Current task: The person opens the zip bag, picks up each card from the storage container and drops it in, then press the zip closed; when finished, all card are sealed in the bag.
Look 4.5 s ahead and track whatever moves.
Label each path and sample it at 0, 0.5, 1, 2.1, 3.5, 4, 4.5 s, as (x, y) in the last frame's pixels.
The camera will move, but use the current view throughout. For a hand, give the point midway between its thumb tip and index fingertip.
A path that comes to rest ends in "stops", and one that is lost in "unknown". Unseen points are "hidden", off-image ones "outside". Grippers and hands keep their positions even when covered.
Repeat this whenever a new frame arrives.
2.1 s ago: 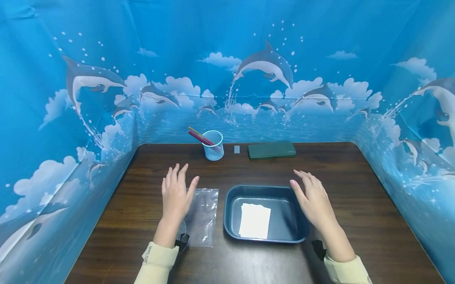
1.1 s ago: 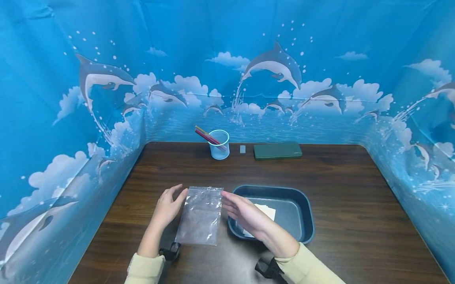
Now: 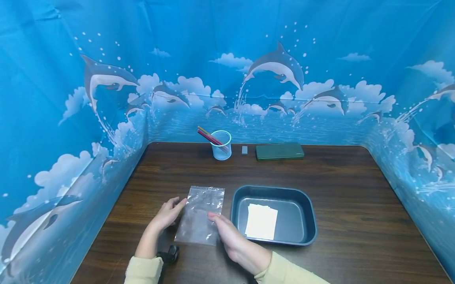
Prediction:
clear plastic zip bag: (200, 215) (196, 219) (192, 223) (210, 202) (246, 201) (243, 194) (241, 179)
left hand: (176, 201) (174, 203) (176, 208) (185, 188) (227, 187) (225, 174) (248, 183)
right hand: (203, 217) (207, 221) (204, 224) (220, 204) (267, 181) (264, 187) (258, 187)

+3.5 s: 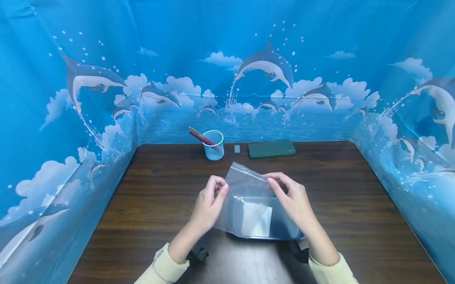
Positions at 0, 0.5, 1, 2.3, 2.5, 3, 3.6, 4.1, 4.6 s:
clear plastic zip bag: (242, 200) (238, 193) (235, 178) (248, 191) (247, 192) (249, 194) (249, 187) (241, 180) (250, 174)
left hand: (222, 187) (219, 174) (242, 182) (243, 196) (242, 197) (238, 198) (234, 196) (246, 203) (249, 202)
right hand: (261, 179) (258, 186) (253, 186) (245, 203) (246, 202) (250, 201) (259, 192) (252, 191) (252, 189)

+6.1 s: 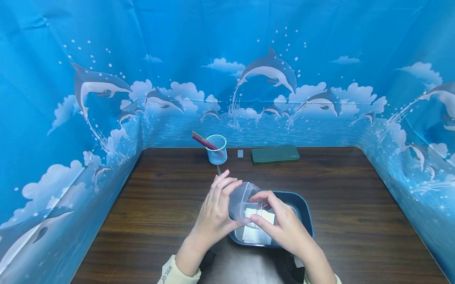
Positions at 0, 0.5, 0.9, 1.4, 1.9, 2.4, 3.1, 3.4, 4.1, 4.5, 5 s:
clear plastic zip bag: (240, 200) (218, 195) (212, 199) (212, 199) (213, 199) (214, 200) (215, 198) (216, 197) (218, 198) (223, 200) (225, 201)
white paper card: (258, 226) (258, 226) (258, 226) (259, 224) (261, 222) (263, 218) (262, 208) (259, 195) (244, 198) (234, 204) (228, 208)
left hand: (241, 201) (221, 197) (215, 200) (214, 200) (214, 200) (216, 201) (214, 200) (216, 199) (219, 199) (223, 201) (229, 204)
right hand: (247, 207) (255, 216) (256, 223) (258, 222) (263, 218) (264, 212) (270, 204) (270, 197) (254, 205) (240, 211) (231, 215)

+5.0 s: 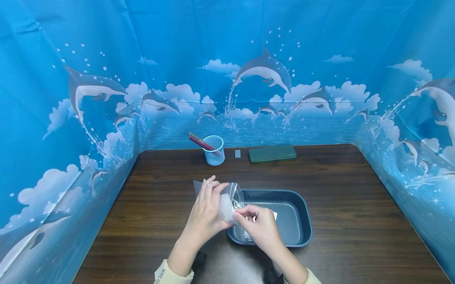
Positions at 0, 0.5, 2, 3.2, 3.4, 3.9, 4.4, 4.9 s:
clear plastic zip bag: (223, 201) (220, 202) (205, 203) (210, 197) (210, 197) (211, 197) (212, 198) (217, 200)
white paper card: (225, 207) (219, 206) (206, 207) hidden hidden hidden hidden hidden
white paper card with small drawing: (257, 226) (257, 226) (261, 221) (252, 189) (251, 189) (242, 192) (231, 198) (224, 203)
left hand: (227, 204) (222, 204) (208, 203) (212, 199) (212, 198) (213, 198) (216, 198) (220, 201)
right hand: (229, 215) (237, 207) (266, 213) (266, 200) (264, 200) (255, 203) (243, 207) (234, 211)

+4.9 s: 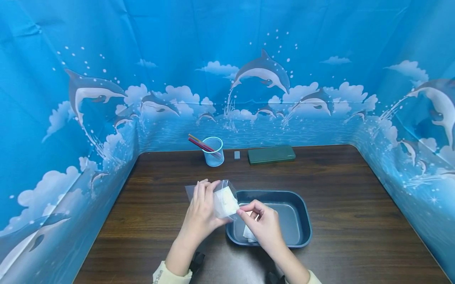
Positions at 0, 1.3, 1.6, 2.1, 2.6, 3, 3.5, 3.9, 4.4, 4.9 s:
white paper card with small drawing: (223, 203) (210, 204) (210, 205) (211, 206) (211, 205) (211, 205) hidden hidden hidden hidden
white paper card: (259, 225) (259, 225) (260, 224) (260, 223) (260, 218) (259, 210) (251, 198) (250, 191) (244, 192) (238, 197)
left hand: (220, 202) (210, 201) (211, 201) (211, 202) (211, 201) (211, 201) (213, 202) (214, 201) stops
right hand: (233, 211) (259, 220) (261, 222) (261, 220) (265, 213) (269, 204) (264, 200) (264, 197) (255, 200) (246, 203)

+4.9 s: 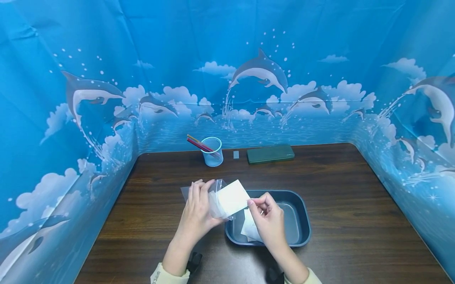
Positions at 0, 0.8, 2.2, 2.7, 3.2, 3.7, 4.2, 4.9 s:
white paper card: (232, 198) (223, 204) (215, 206) stops
white paper card with small drawing: (252, 226) (252, 226) (252, 226) (257, 225) (261, 221) (259, 222) (262, 217) (260, 208)
right hand: (244, 203) (231, 212) (253, 209) (261, 221) (264, 220) (262, 215) (265, 210) (266, 201)

